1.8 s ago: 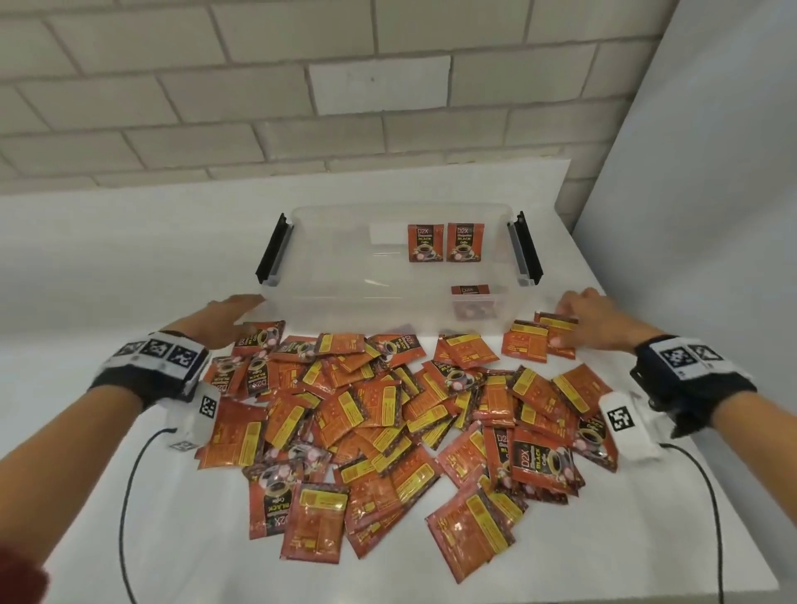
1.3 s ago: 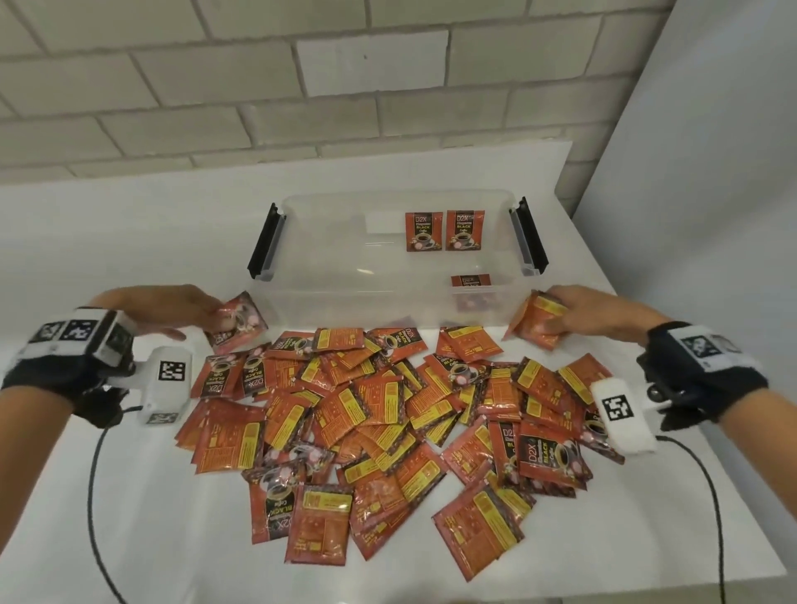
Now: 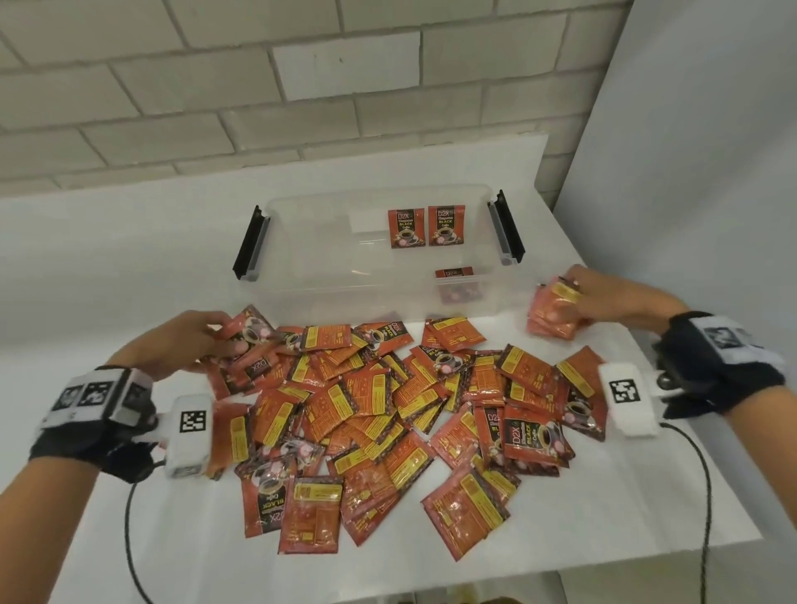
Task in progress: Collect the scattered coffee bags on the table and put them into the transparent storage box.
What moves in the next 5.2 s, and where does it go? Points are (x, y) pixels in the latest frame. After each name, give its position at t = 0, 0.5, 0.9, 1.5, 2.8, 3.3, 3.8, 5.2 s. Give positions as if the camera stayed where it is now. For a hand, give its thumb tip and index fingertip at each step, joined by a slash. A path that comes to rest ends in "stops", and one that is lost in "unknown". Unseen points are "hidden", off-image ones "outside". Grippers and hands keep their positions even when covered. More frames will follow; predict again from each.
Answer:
bunch of orange coffee bags: (247, 342) (267, 355) (236, 333) (306, 344) (283, 344) (337, 228) (371, 251) (372, 264)
bunch of orange coffee bags: (554, 309) (576, 376) (557, 340) (492, 338) (544, 342) (469, 208) (430, 260) (420, 261)
left hand: (243, 349)/(242, 342) (267, 367)/(253, 358) (236, 335)/(237, 337) (317, 343)/(313, 342) (294, 345)/(286, 346) (351, 229)/(343, 233) (378, 267)/(364, 226) (230, 458)/(218, 391)
right hand: (546, 321)/(552, 297) (566, 397)/(588, 356) (543, 360)/(550, 354) (482, 357)/(479, 346) (531, 369)/(535, 331) (454, 234)/(452, 202) (431, 281)/(423, 251) (532, 447)/(536, 404)

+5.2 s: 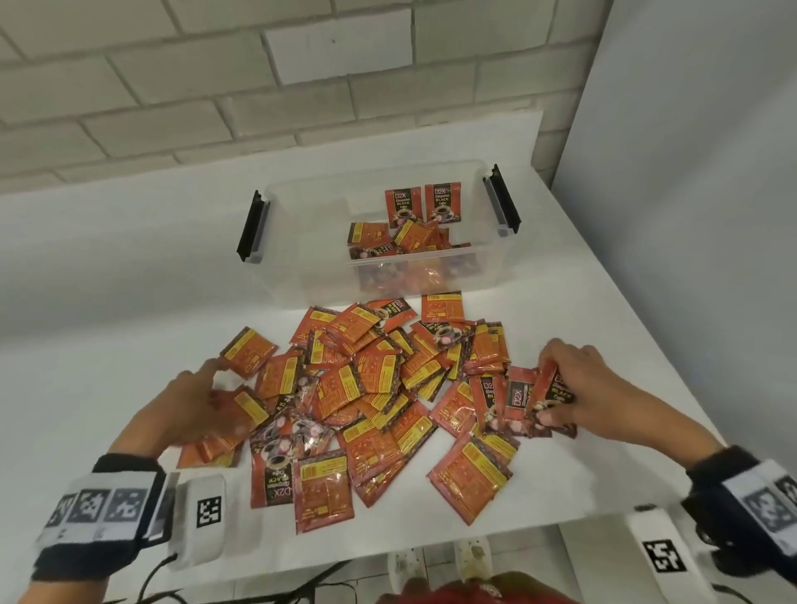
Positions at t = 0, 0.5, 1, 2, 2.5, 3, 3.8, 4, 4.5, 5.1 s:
bunch of orange coffee bags: (232, 420) (262, 339) (353, 371) (264, 344) (264, 336) (225, 310) (276, 341) (220, 347) (218, 422) (273, 262)
bunch of orange coffee bags: (543, 396) (469, 339) (431, 332) (524, 328) (523, 388) (534, 344) (526, 315) (511, 332) (486, 455) (486, 259)
left hand: (242, 432)/(227, 370) (275, 340)/(268, 326) (367, 365)/(355, 338) (269, 337)/(259, 335) (262, 328)/(249, 331) (227, 297)/(217, 292) (274, 326)/(266, 326) (215, 331)/(213, 329) (215, 398)/(203, 408) (253, 242)/(261, 239)
right hand: (533, 412)/(536, 370) (445, 354)/(446, 349) (415, 354)/(438, 317) (507, 342)/(528, 295) (496, 402)/(499, 384) (502, 354)/(525, 307) (495, 325)/(516, 296) (477, 349)/(490, 312) (476, 493)/(446, 454) (470, 284)/(460, 241)

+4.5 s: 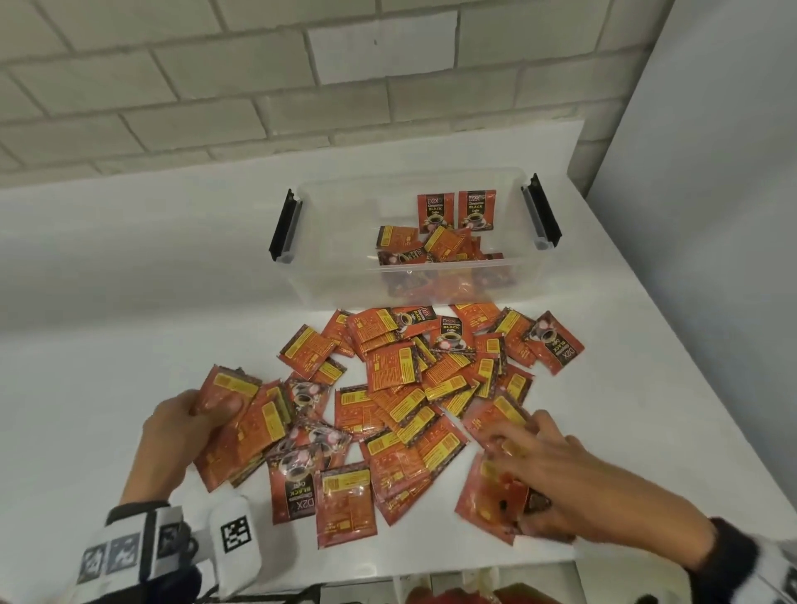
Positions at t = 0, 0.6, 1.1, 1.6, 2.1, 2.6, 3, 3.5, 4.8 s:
bunch of orange coffee bags: (242, 423) (311, 266) (389, 215) (410, 246) stops
bunch of orange coffee bags: (517, 479) (534, 276) (462, 217) (462, 229) stops
bunch of orange coffee bags: hidden hidden hidden hidden (379, 326) (367, 333) (377, 353) (390, 321) (404, 329)
bunch of orange coffee bags: hidden hidden hidden (516, 325) (514, 332) (544, 317) (527, 377) (534, 331) (538, 339)
left hand: (239, 399)/(227, 408) (291, 246)/(298, 242) (395, 225)/(398, 212) (395, 238)/(392, 208) (384, 324)/(376, 309) (379, 329)/(365, 325) (388, 357)/(370, 337) (395, 314)/(394, 318) (406, 322)/(400, 302)
right hand: (505, 519)/(474, 475) (514, 301)/(505, 255) (449, 227)/(461, 208) (474, 222)/(472, 208) (499, 344)/(517, 308) (516, 313)/(524, 295) (496, 389)/(495, 367) (508, 331)/(503, 314) (503, 334)/(505, 314)

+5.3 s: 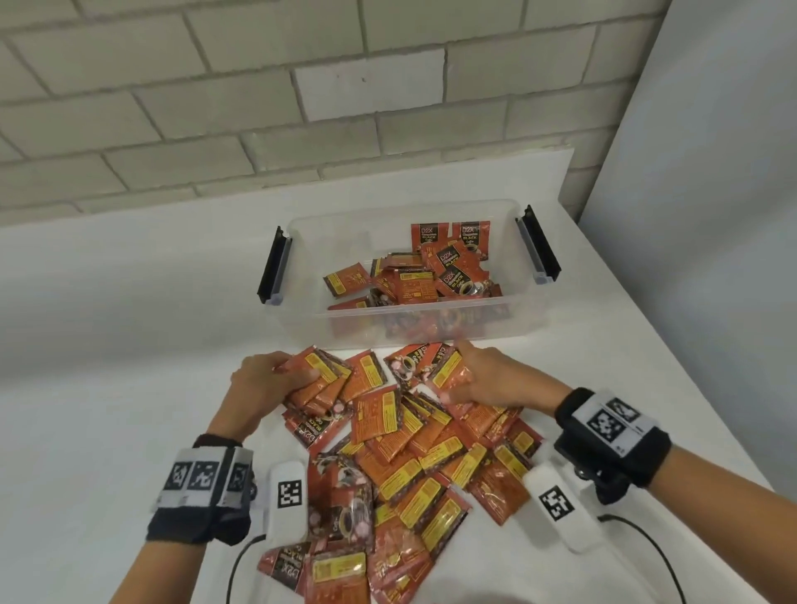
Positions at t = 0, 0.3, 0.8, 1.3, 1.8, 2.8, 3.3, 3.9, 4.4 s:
bunch of orange coffee bags: (319, 380) (342, 375) (380, 384) (430, 378) (412, 272) (407, 256) (425, 287) (420, 298) (420, 298)
bunch of orange coffee bags: (456, 384) (467, 384) (463, 389) (493, 393) (526, 357) (453, 244) (481, 288) (483, 294) (483, 294)
bunch of orange coffee bags: hidden hidden hidden hidden hidden (344, 445) (347, 446) (350, 448) (296, 490)
bunch of orange coffee bags: hidden hidden hidden hidden hidden (540, 390) (540, 390) (538, 388) (489, 407)
left hand: (320, 369)/(310, 370) (342, 366)/(329, 366) (381, 374)/(365, 374) (432, 372)/(419, 368) (404, 263)/(404, 260) (405, 261)/(399, 228) (415, 307)/(417, 287) (350, 469)/(365, 417) (308, 509)/(298, 487)
right hand: (435, 399)/(448, 337) (448, 389)/(443, 347) (444, 408)/(431, 371) (471, 407)/(449, 369) (500, 354)/(485, 345) (450, 252)/(449, 242) (478, 303)/(478, 271) (517, 417)/(543, 358) (467, 414)/(472, 400)

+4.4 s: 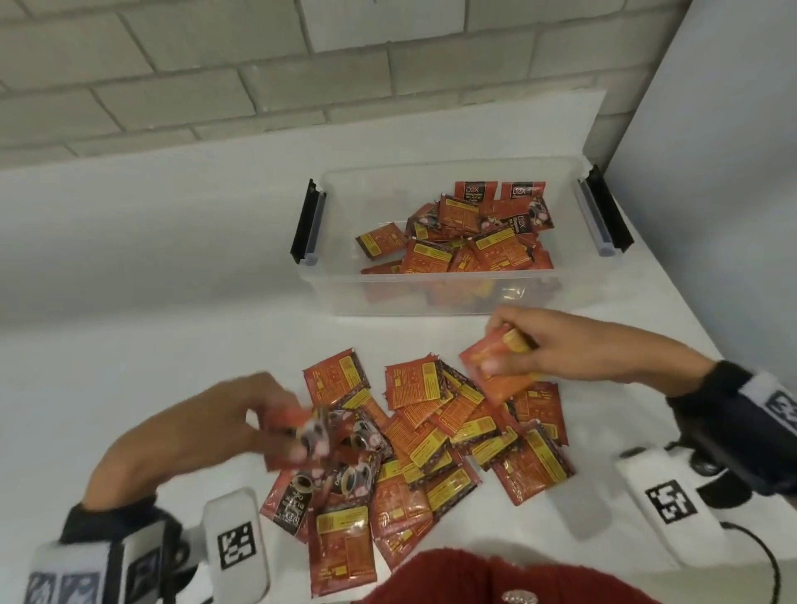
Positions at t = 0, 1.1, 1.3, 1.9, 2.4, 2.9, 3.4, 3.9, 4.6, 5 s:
bunch of orange coffee bags: (305, 436) (377, 360) (397, 374) (376, 348) (367, 353) (405, 275) (444, 198) (448, 222) stops
bunch of orange coffee bags: (502, 361) (550, 320) (539, 380) (563, 342) (577, 398) (572, 284) (513, 214) (498, 239) stops
bunch of orange coffee bags: hidden hidden hidden hidden hidden (414, 378) (414, 378) (414, 378) (409, 360) (406, 452)
bunch of orange coffee bags: hidden hidden hidden hidden hidden (527, 355) (527, 355) (527, 355) (554, 321) (523, 408)
left hand: (317, 454)/(307, 433) (388, 377)/(388, 361) (411, 389)/(399, 376) (384, 351)/(376, 313) (376, 364)/(362, 353) (411, 290)/(415, 267) (454, 231)/(444, 189) (441, 246)/(448, 211) (413, 370)/(417, 348) (414, 471)/(410, 445)
right hand: (479, 368)/(484, 354) (541, 327)/(525, 288) (518, 397)/(513, 355) (554, 359)/(535, 318) (562, 419)/(553, 377) (565, 301)/(543, 259) (510, 223)/(520, 187) (524, 246)/(520, 231) (542, 333)/(551, 304) (518, 427)/(510, 392)

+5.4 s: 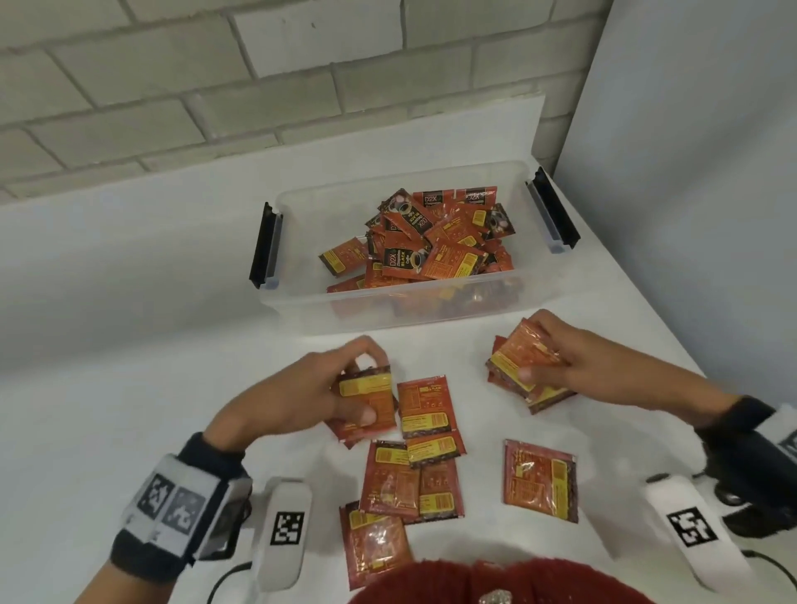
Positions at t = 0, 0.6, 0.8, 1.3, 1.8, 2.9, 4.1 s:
bunch of orange coffee bags: (362, 403) (421, 400) (420, 386) (378, 472) (378, 281) (400, 235) (400, 235)
bunch of orange coffee bags: (529, 365) (551, 485) (532, 469) (452, 417) (479, 264) (443, 235) (443, 235)
bunch of orange coffee bags: (411, 486) (411, 486) (411, 486) (411, 486) (411, 486) (410, 487) (460, 351)
left hand: (381, 410)/(388, 374) (429, 416)/(423, 370) (429, 400)/(419, 360) (389, 480)/(391, 456) (392, 281)/(394, 264) (376, 564)/(410, 419) (449, 384)/(435, 318)
right hand: (514, 373)/(513, 341) (538, 499)/(536, 453) (524, 481)/(521, 443) (440, 429)/(435, 408) (465, 272)/(455, 242) (432, 528)/(385, 407) (434, 357)/(429, 329)

